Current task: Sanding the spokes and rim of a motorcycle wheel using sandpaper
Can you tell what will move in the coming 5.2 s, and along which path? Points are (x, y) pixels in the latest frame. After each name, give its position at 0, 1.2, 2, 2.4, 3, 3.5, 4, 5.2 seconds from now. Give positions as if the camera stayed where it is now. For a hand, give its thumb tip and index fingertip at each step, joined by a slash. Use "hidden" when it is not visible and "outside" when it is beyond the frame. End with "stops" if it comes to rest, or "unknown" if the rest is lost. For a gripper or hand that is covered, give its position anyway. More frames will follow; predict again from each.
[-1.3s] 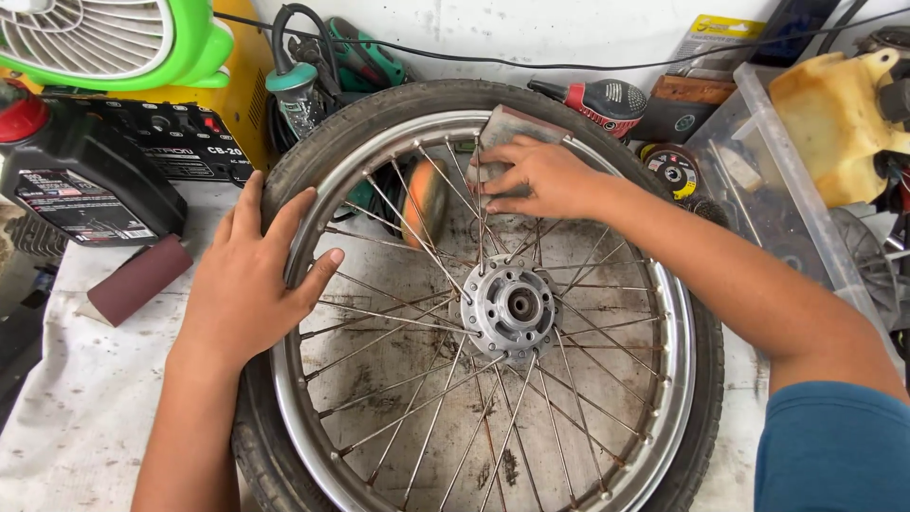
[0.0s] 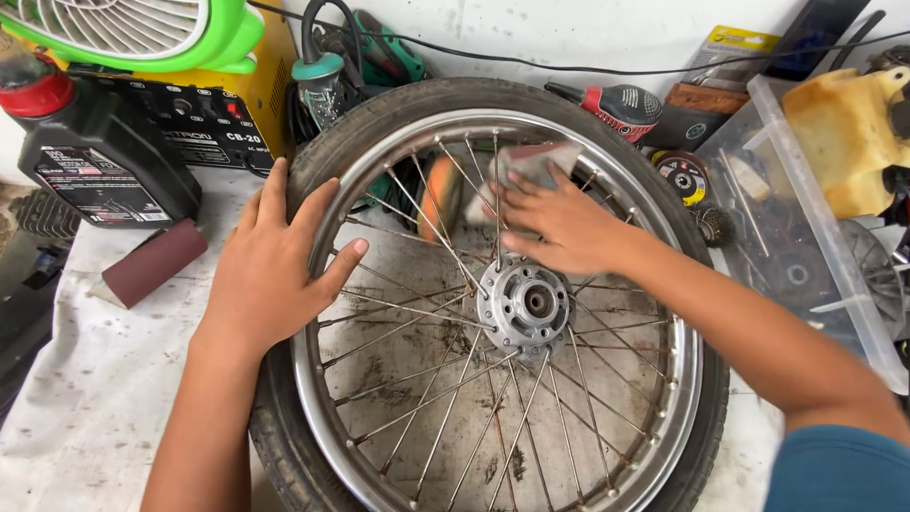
worn maroon sandpaper sheet with grey backing: (526, 174) (525, 188) (530, 189) (539, 190) (521, 186) (511, 218) (528, 234) (663, 162)
left hand: (359, 248)/(333, 183) (365, 254)/(332, 183) (366, 258)/(334, 188) (366, 255)/(334, 186) (364, 251)/(336, 185) (364, 251)/(340, 182) (366, 252)/(341, 183) (504, 283)/(500, 206)
right hand: (500, 241)/(480, 204) (501, 268)/(498, 220) (500, 259)/(497, 226) (503, 260)/(505, 226) (511, 209)/(523, 223) (519, 244)/(512, 227) (517, 236)/(505, 232) (670, 241)/(649, 227)

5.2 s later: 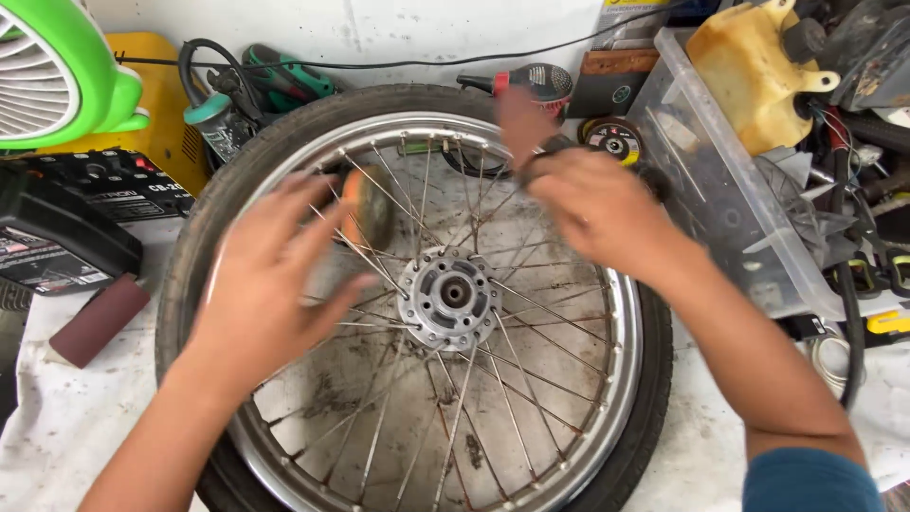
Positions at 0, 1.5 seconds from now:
worn maroon sandpaper sheet with grey backing: (526, 131) (578, 181)
left hand: (375, 278)/(350, 205) (374, 195)/(353, 147)

